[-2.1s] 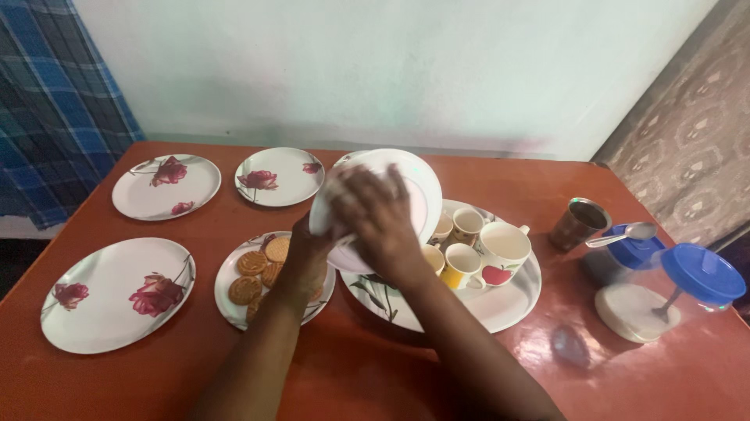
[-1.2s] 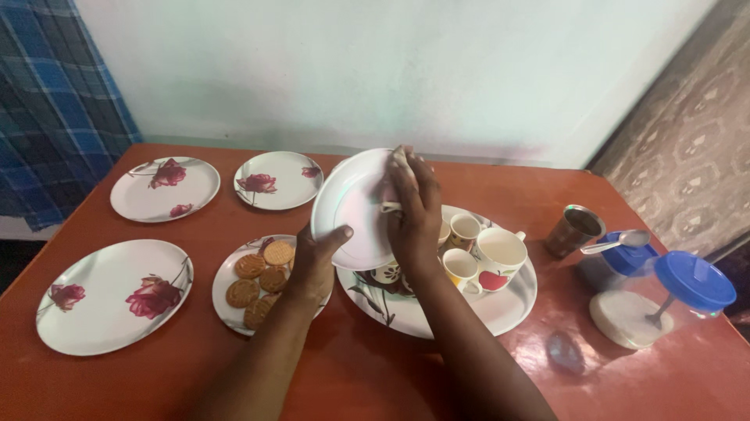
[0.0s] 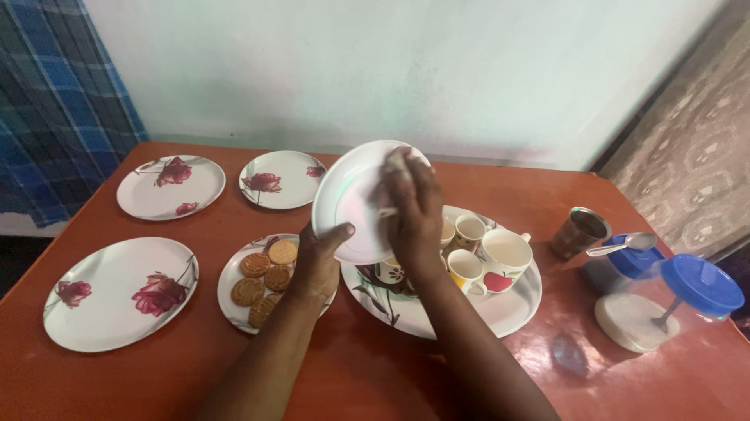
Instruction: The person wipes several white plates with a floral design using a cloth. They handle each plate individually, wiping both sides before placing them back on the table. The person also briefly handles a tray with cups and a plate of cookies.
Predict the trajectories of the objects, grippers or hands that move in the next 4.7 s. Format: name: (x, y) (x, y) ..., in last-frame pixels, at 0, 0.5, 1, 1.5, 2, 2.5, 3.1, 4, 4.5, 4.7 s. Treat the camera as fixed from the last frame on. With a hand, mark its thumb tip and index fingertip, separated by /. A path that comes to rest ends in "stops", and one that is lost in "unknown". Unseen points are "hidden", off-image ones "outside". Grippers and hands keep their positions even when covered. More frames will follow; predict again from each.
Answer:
small white plate with rose design: (371, 202) (369, 196) (359, 190) (362, 197) (360, 191) (350, 191) (330, 179) (373, 222) stops
small patterned wiping cloth: (391, 181) (355, 187) (379, 186) (404, 181) (359, 190) (395, 182) (391, 198) (408, 184) (382, 191) (409, 187)
left hand: (350, 230)/(348, 201) (348, 225)/(345, 196) (337, 224)/(334, 197) (341, 230)/(337, 199) (338, 228)/(335, 200) (329, 225)/(327, 196) (314, 219)/(311, 194) (351, 231)/(351, 207) (355, 234)/(356, 203) (357, 234)/(356, 207)
right hand: (393, 196)/(392, 165) (364, 215)/(352, 188) (381, 213)/(376, 179) (403, 200)/(405, 162) (358, 219)/(358, 186) (397, 206)/(398, 165) (378, 218)/(386, 180) (397, 195)/(395, 167) (375, 203)/(382, 169) (396, 188)/(408, 158)

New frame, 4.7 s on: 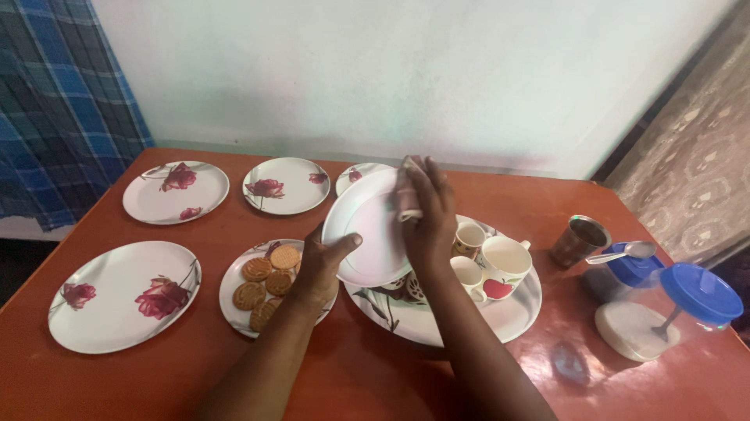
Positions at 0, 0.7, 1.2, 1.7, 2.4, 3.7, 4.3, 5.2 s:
small white plate with rose design: (375, 227) (370, 219) (368, 214) (352, 197) (353, 200) (361, 225) (359, 225) (381, 238)
small patterned wiping cloth: (408, 193) (406, 192) (400, 193) (333, 223) (430, 190) (439, 195) (356, 203) (346, 205)
left hand: (358, 240)/(357, 213) (352, 236)/(349, 206) (347, 234)/(342, 202) (322, 216)/(326, 198) (264, 211)/(301, 192) (315, 228)/(295, 186) (311, 214)/(311, 182) (335, 222)/(343, 199)
right hand: (396, 194)/(407, 165) (401, 196)/(412, 166) (395, 202)/(406, 167) (338, 241)/(337, 205) (429, 203)/(434, 175) (428, 185)/(431, 175) (344, 242)/(354, 186) (352, 236)/(346, 200)

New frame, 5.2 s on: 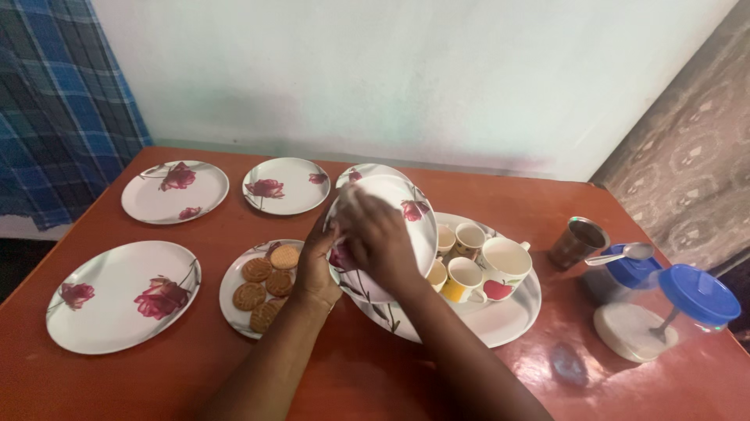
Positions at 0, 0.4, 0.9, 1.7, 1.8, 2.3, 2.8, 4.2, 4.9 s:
small white plate with rose design: (381, 237) (374, 238) (354, 219) (370, 229) (374, 234) (349, 220) (372, 233) (374, 238) (365, 222)
small patterned wiping cloth: (347, 205) (387, 195) (309, 243) (327, 232) (337, 217) (379, 206) (336, 221) (398, 198) (347, 209)
left hand: (335, 221)/(343, 198) (330, 217)/(341, 190) (295, 209)/(313, 192) (314, 210)/(329, 199) (323, 220)/(330, 197) (299, 208)/(300, 185) (321, 213)/(333, 197) (336, 218)/(339, 193) (312, 209)/(322, 185)
right hand: (352, 235)/(347, 199) (380, 210)/(387, 181) (318, 265)/(309, 231) (333, 250)/(325, 215) (344, 238)/(339, 207) (378, 218)/(383, 190) (346, 246)/(339, 211) (394, 210)/(401, 178) (346, 235)/(345, 206)

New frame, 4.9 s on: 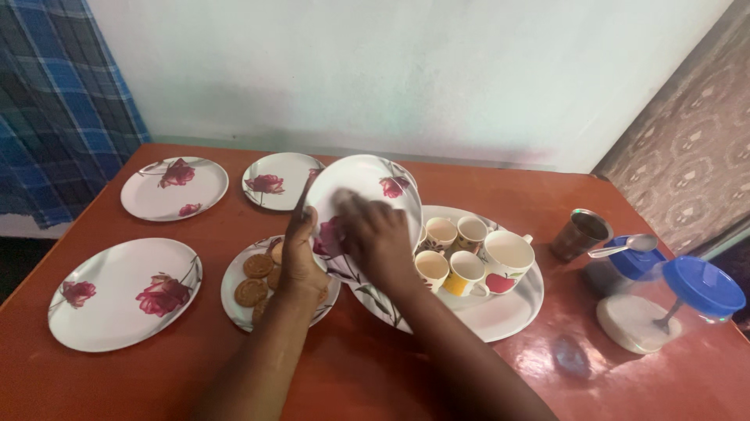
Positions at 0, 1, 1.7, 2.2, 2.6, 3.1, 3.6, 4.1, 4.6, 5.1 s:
small white plate with rose design: (363, 218) (319, 203) (324, 206) (331, 206) (378, 178) (391, 161) (388, 176) (381, 184) (378, 183) (372, 181)
small patterned wiping cloth: (345, 205) (305, 238) (391, 189) (403, 222) (440, 213) (450, 190) (441, 195) (424, 195) (421, 197) (404, 170)
left hand: (308, 205)/(320, 181) (263, 202)/(278, 178) (266, 201)/(278, 181) (273, 205)/(279, 187) (328, 181)/(332, 167) (354, 167)/(352, 161) (353, 180)/(347, 173) (349, 184)/(345, 177) stops
right hand: (344, 231)/(342, 201) (317, 266)/(302, 237) (386, 210)/(380, 198) (387, 202)/(395, 209) (429, 171)/(431, 179) (435, 160)/(439, 169) (424, 176)/(434, 183) (418, 190)/(429, 193) (415, 187)/(427, 192) (400, 168)/(413, 176)

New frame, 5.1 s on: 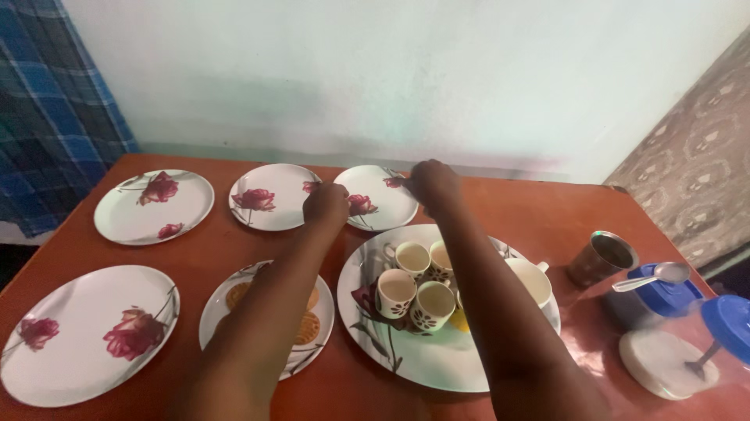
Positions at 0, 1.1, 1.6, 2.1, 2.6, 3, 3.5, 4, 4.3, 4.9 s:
small white plate with rose design: (275, 196) (275, 196) (275, 196) (274, 206) (271, 209) (266, 211) (267, 213) (278, 188) (312, 188) (391, 204)
small patterned wiping cloth: (409, 185) hidden hidden hidden hidden hidden (299, 290) (328, 266) (374, 247) (428, 218)
left hand: (346, 201)/(346, 196) (273, 244)/(266, 229) (271, 244)/(260, 222) (243, 225)/(241, 214) (235, 224)/(218, 212) (241, 228)/(239, 225) (240, 231)/(224, 216) (243, 217)/(225, 197) (263, 215)/(251, 191) (344, 196)/(342, 167)
right hand: (404, 182)/(419, 191) (290, 238)/(294, 233) (271, 245)/(277, 237) (281, 245)/(280, 242) (272, 251)/(269, 250) (267, 258)/(263, 254) (272, 264)/(266, 256) (306, 234)/(294, 230) (372, 207)/(357, 198) (445, 192)/(444, 177)

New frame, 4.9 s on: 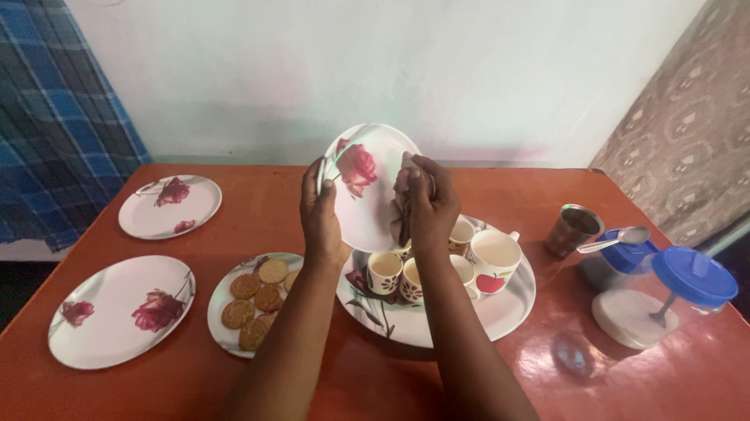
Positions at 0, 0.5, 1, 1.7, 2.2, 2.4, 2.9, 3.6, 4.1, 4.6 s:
small white plate with rose design: (373, 187) (391, 192) (380, 215) (360, 224) (360, 228) (357, 221) (367, 229) (360, 223) (335, 218) (335, 216)
small patterned wiping cloth: (405, 196) (350, 175) (388, 177) (348, 197) (370, 208) (317, 225) (376, 198) (354, 209) (366, 213) (289, 244)
left hand: (331, 182)/(329, 158) (325, 179)/(351, 156) (323, 193)/(340, 176) (308, 223)/(308, 201) (310, 229)/(310, 202) (303, 226)/(307, 201) (331, 235)/(328, 200) (311, 229)/(312, 199) (280, 225)/(291, 189) (263, 220)/(297, 197)
right hand: (417, 173)/(416, 160) (350, 211)/(350, 174) (381, 194)/(388, 162) (351, 221)/(350, 189) (367, 225)/(367, 193) (330, 247)/(321, 217) (377, 217)/(379, 187) (353, 224)/(350, 194) (364, 222)/(365, 195) (304, 277)/(285, 252)

